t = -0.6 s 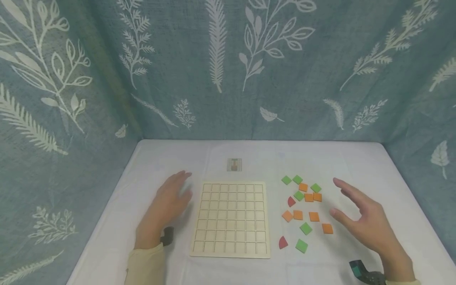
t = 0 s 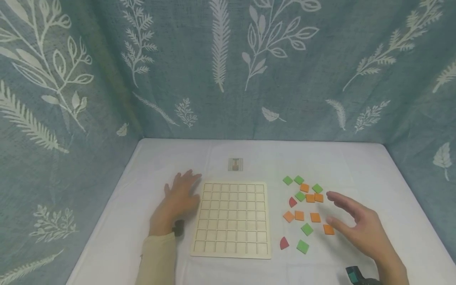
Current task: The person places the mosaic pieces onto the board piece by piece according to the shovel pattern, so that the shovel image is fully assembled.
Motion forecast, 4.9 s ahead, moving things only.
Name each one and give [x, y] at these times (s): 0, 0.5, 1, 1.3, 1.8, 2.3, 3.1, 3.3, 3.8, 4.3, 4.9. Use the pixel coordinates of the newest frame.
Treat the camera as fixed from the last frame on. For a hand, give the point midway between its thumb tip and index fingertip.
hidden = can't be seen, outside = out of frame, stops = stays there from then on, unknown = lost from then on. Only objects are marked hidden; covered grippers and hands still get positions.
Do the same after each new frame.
orange square tile: [328, 230] [328, 230] [328, 230] [328, 230] [328, 230] [328, 230] [329, 225] [326, 216] [306, 196] [280, 187] [253, 182]
right hand: [313, 202] [314, 212] [315, 220] [316, 222] [314, 223] [317, 224] [319, 220] [317, 211] [297, 194] [273, 184] [247, 179]

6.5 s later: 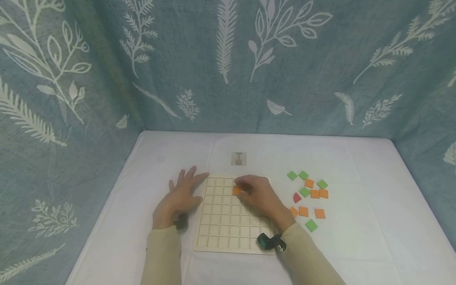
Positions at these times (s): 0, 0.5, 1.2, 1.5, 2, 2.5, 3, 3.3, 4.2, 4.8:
right hand: [228, 187] [228, 187] [228, 186] [228, 186] [227, 186] [235, 186] [272, 194] [297, 200] [312, 208] [309, 211]

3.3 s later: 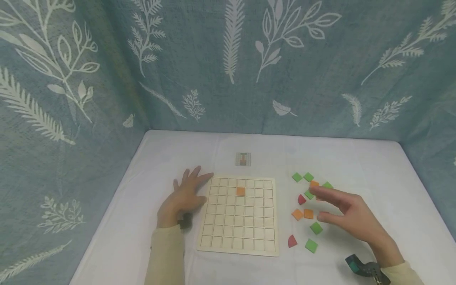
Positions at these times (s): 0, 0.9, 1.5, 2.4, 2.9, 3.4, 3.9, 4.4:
orange square tile: [325, 216] [325, 216] [325, 216] [325, 216] [323, 210] [303, 199] [273, 194] [252, 193]
right hand: [302, 202] [317, 210] [314, 213] [314, 213] [312, 207] [294, 197] [266, 192] [245, 191]

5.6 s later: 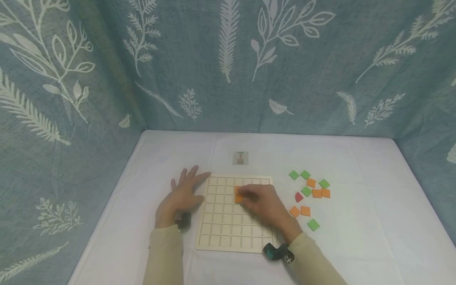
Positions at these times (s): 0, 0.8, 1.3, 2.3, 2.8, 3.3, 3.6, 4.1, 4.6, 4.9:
right hand: [230, 195] [228, 195] [227, 195] [269, 192] [311, 191] [323, 188] [319, 188] [316, 191] stops

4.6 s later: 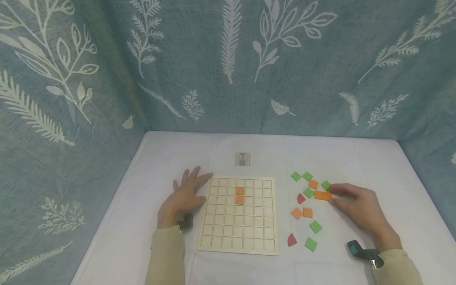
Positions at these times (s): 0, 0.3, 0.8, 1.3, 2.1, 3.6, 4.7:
orange square tile: [328, 196] [328, 195] [328, 194] [308, 193] [267, 202] [240, 209] [239, 210]
right hand: [318, 193] [319, 194] [319, 191] [299, 192] [260, 199] [231, 206] [230, 206]

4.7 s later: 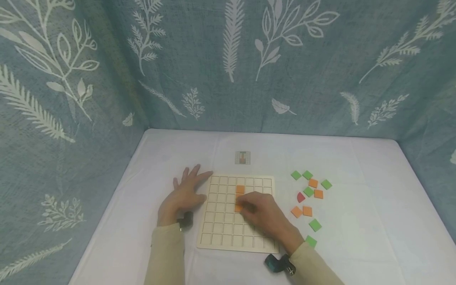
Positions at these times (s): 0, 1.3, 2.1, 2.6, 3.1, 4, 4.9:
right hand: [229, 204] [265, 191] [321, 188] [313, 188] [308, 189] [310, 190] [302, 192]

